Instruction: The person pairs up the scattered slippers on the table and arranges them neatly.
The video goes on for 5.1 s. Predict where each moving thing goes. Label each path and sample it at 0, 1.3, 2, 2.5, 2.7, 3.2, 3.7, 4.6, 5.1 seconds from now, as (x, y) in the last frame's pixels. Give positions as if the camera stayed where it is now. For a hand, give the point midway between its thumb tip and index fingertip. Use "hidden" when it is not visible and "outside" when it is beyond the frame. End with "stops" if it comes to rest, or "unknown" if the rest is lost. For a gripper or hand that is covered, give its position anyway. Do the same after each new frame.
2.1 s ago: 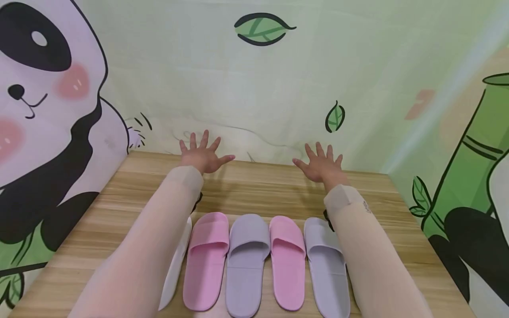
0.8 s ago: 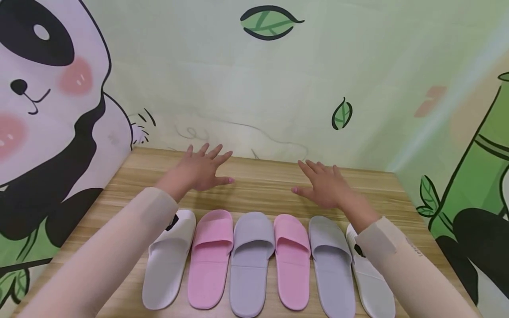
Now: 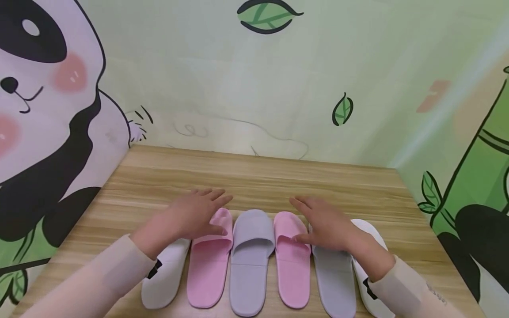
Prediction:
pink slipper: (210, 258) (210, 256) (213, 241) (216, 228) (218, 222) (221, 212) (224, 203) (227, 192) (229, 188)
pink slipper: (293, 259) (292, 257) (292, 242) (291, 232) (290, 229) (289, 219) (287, 211) (286, 201) (286, 194)
left hand: (228, 210) (219, 258) (221, 241) (224, 231) (225, 226) (229, 214) (231, 205) (234, 192) (235, 187)
right hand: (286, 213) (278, 255) (278, 239) (277, 229) (276, 226) (275, 216) (275, 208) (274, 197) (274, 190)

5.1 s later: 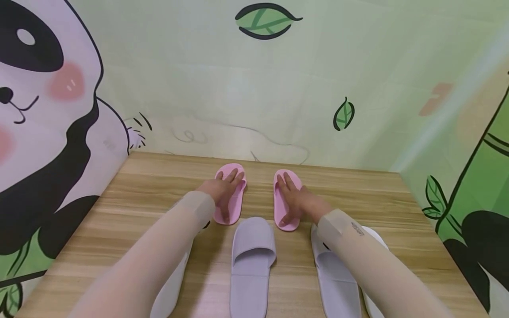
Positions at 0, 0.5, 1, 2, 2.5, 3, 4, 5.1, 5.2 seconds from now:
pink slipper: (229, 194) (231, 190) (237, 189) (244, 189) stops
pink slipper: (287, 200) (286, 194) (283, 192) (278, 190) stops
left hand: (235, 193) (238, 190) (242, 189) (249, 188) (250, 188) (250, 189) (254, 186) (265, 210) (266, 214)

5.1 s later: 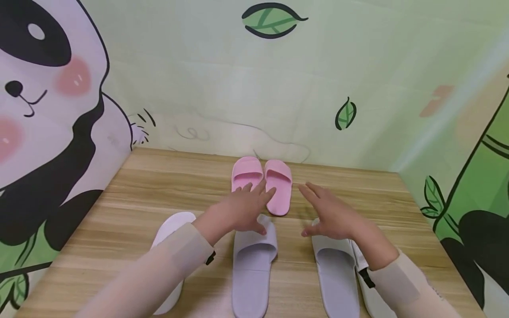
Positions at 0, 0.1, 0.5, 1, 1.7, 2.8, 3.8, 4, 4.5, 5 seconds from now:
gray slipper: (253, 266) (253, 266) (253, 266) (253, 268) (254, 269) (281, 270) (300, 266) (301, 264) (306, 259) (308, 250)
gray slipper: (336, 269) (336, 269) (336, 269) (336, 269) (337, 270) (338, 268) (346, 266) (347, 266) (349, 260) (349, 253)
left hand: (267, 207) (268, 211) (269, 229) (266, 249) (264, 255) (287, 256) (305, 252) unknown
right hand: (295, 204) (298, 209) (309, 226) (316, 251) (316, 255) (318, 253) (326, 251) (327, 250) (329, 244) (330, 237)

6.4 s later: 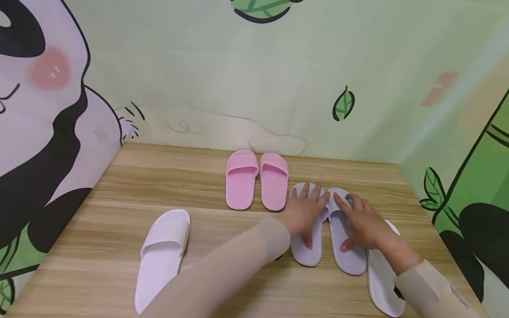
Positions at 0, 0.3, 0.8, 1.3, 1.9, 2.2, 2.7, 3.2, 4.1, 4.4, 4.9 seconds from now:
gray slipper: (308, 224) (308, 224) (307, 224) (307, 224) (308, 216) (308, 213) (308, 207) (307, 202) (306, 194) stops
gray slipper: (347, 231) (347, 231) (347, 230) (347, 229) (347, 223) (346, 219) (345, 212) (344, 207) (341, 196) (341, 193) (340, 191)
left hand: (312, 214) (310, 219) (314, 224) (312, 226) unknown
right hand: (327, 216) (329, 219) (328, 228) (330, 229) (330, 221) unknown

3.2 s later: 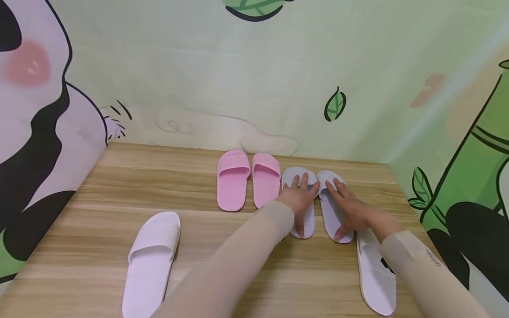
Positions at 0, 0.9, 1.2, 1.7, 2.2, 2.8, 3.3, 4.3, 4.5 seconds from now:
gray slipper: (300, 202) (299, 194) (298, 193) stops
gray slipper: (336, 207) (333, 196) (332, 193) stops
left hand: (304, 204) (303, 196) (303, 194) (302, 192) (301, 192) (302, 193) (306, 195) (277, 205) (263, 208)
right hand: (321, 206) (319, 195) (318, 193) (318, 191) (318, 191) (318, 192) (316, 193) (324, 202) (330, 207)

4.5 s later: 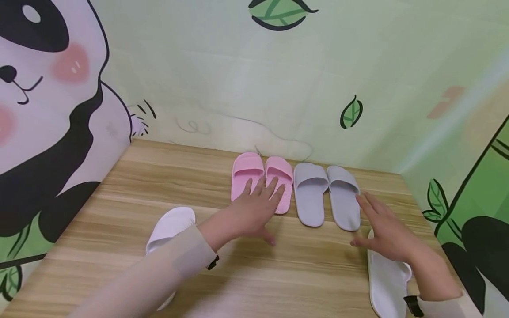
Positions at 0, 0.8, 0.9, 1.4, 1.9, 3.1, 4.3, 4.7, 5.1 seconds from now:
white slipper: (389, 274) (389, 274) (389, 274) (388, 272) (386, 273) (372, 278) (355, 280) (349, 280) (342, 279)
left hand: (275, 209) (208, 226) (203, 229) (189, 243) stops
right hand: (342, 212) (362, 236) (363, 238) (363, 244) (359, 249) (344, 256) (329, 259) (323, 259) (317, 257)

